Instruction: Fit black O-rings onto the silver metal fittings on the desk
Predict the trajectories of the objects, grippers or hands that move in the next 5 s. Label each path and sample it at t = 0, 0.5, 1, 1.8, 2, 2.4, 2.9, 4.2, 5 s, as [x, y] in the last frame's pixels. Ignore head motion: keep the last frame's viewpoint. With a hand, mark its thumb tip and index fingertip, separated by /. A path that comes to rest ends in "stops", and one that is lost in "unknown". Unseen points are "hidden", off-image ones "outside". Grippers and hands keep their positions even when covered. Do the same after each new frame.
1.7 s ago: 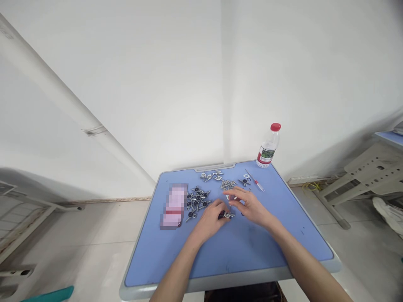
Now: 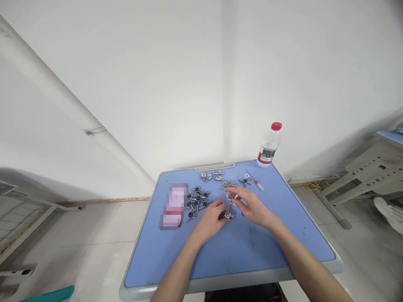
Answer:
small thin metal screwdriver: [231, 201] [230, 204] hidden hidden hidden hidden hidden [241, 210] [226, 205]
right hand: [235, 199]/[224, 191] [237, 205]/[230, 207] [232, 211]/[231, 215] [234, 211]/[233, 214] [233, 210]/[234, 214] [233, 211]/[234, 214] [250, 192]/[249, 196] [241, 188]/[234, 191] [228, 203]/[223, 204]

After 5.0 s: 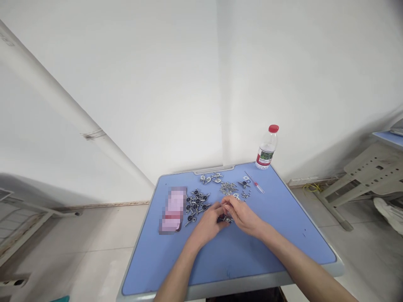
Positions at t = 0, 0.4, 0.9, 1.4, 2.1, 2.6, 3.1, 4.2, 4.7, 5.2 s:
left hand: [227, 224]/[230, 220] [226, 220]/[229, 221] [228, 222]/[233, 217] [227, 221]/[232, 217] [229, 222]/[233, 216] [229, 222]/[233, 217] [227, 221]/[228, 214] [224, 219]/[224, 220] [224, 219]/[224, 219] [221, 218]/[223, 218]
right hand: [227, 206]/[223, 207] [222, 215]/[223, 217] [223, 211]/[214, 208] [223, 212]/[214, 208] [227, 209]/[216, 200] [227, 209]/[219, 201] [226, 209]/[218, 199] [229, 206]/[219, 199] [230, 205]/[221, 197] [228, 206]/[219, 200]

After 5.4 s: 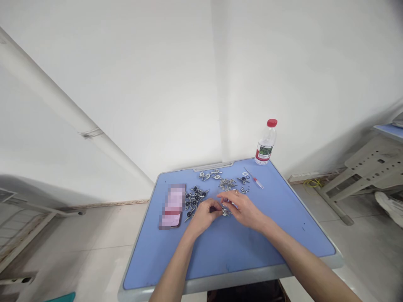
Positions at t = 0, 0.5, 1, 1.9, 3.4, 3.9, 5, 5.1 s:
left hand: [221, 213]/[222, 213] [221, 204]/[219, 207] [221, 203]/[218, 208] [220, 202]/[221, 204] [223, 218]/[228, 216] [224, 210]/[227, 209] [223, 216]/[229, 215] [222, 213]/[227, 213]
right hand: [226, 203]/[216, 198] [231, 199]/[226, 198] [223, 205]/[221, 206] [249, 189]/[245, 193] [231, 212]/[231, 215] [232, 210]/[232, 216] [231, 201]/[231, 203] [228, 208]/[227, 210]

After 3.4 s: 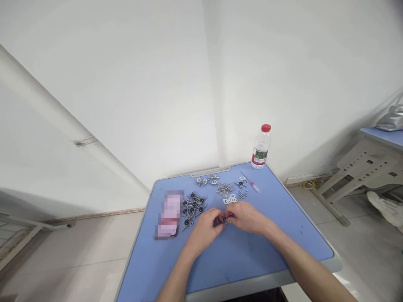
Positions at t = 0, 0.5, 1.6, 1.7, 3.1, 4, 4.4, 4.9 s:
small thin metal screwdriver: hidden hidden hidden hidden [221, 206] [224, 206] [209, 201] [207, 201]
left hand: [222, 224]/[227, 223] [222, 217]/[225, 215] [222, 222]/[228, 221] [221, 220]/[226, 219] [218, 212]/[223, 204] [218, 215]/[225, 208] [207, 204]/[207, 199] [208, 203]/[207, 198]
right hand: [230, 218]/[230, 221] [230, 217]/[231, 223] [229, 206]/[229, 209] [226, 214]/[226, 216] [222, 207]/[220, 210] [227, 208]/[228, 211] [238, 204]/[237, 209] [248, 212]/[247, 213]

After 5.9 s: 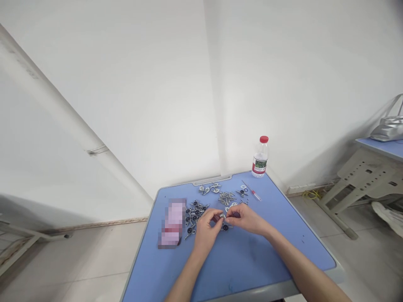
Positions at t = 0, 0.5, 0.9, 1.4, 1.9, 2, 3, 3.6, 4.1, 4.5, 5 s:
silver metal fitting with black centre: [225, 227] [225, 227] [224, 230] [221, 227] [191, 204] [188, 204] [193, 207] [194, 207] hidden hidden hidden
small thin metal screwdriver: [223, 216] [225, 206] hidden hidden hidden hidden hidden [233, 198] [234, 199] [232, 197] [244, 186]
left hand: [221, 219]/[225, 215] [220, 221]/[223, 217] [227, 233]/[229, 229] [227, 232]/[227, 226] [195, 208]/[193, 201] [192, 207]/[190, 200] [190, 209]/[194, 205] [175, 207]/[179, 201] [222, 224]/[227, 217] [231, 231]/[234, 228] [230, 230]/[235, 232]
right hand: [228, 220]/[229, 225] [230, 207]/[228, 210] [227, 205]/[228, 207] [227, 207]/[228, 210] [231, 203]/[232, 206] [232, 203]/[232, 206] [232, 204]/[231, 209] [235, 198]/[233, 201] [234, 199]/[233, 201] [233, 199]/[232, 203] [246, 190]/[241, 188]

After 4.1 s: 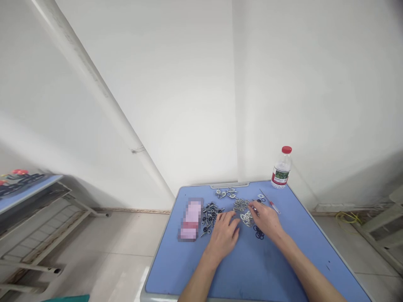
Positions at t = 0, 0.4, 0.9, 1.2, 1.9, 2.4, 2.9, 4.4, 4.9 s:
small thin metal screwdriver: [250, 206] [248, 203] [261, 194] [264, 195] [265, 193] [266, 193] [266, 193] [243, 222] [239, 222]
silver metal fitting with black centre: hidden hidden hidden hidden hidden hidden [233, 191] [238, 234] [237, 233]
left hand: [236, 227]/[242, 222] [245, 237]/[249, 234] [244, 235]/[249, 238] [243, 234]/[246, 237] [230, 195]/[236, 194] [230, 194]/[234, 193] [232, 194]/[235, 192] [242, 239]/[243, 234] [242, 238]/[244, 233]
right hand: [250, 206]/[249, 207] [249, 205]/[248, 209] [263, 198]/[258, 195] [263, 193]/[263, 193] [265, 193]/[264, 194] [266, 193]/[264, 193] [267, 190]/[265, 192] [244, 211]/[241, 216] [240, 218]/[238, 222]

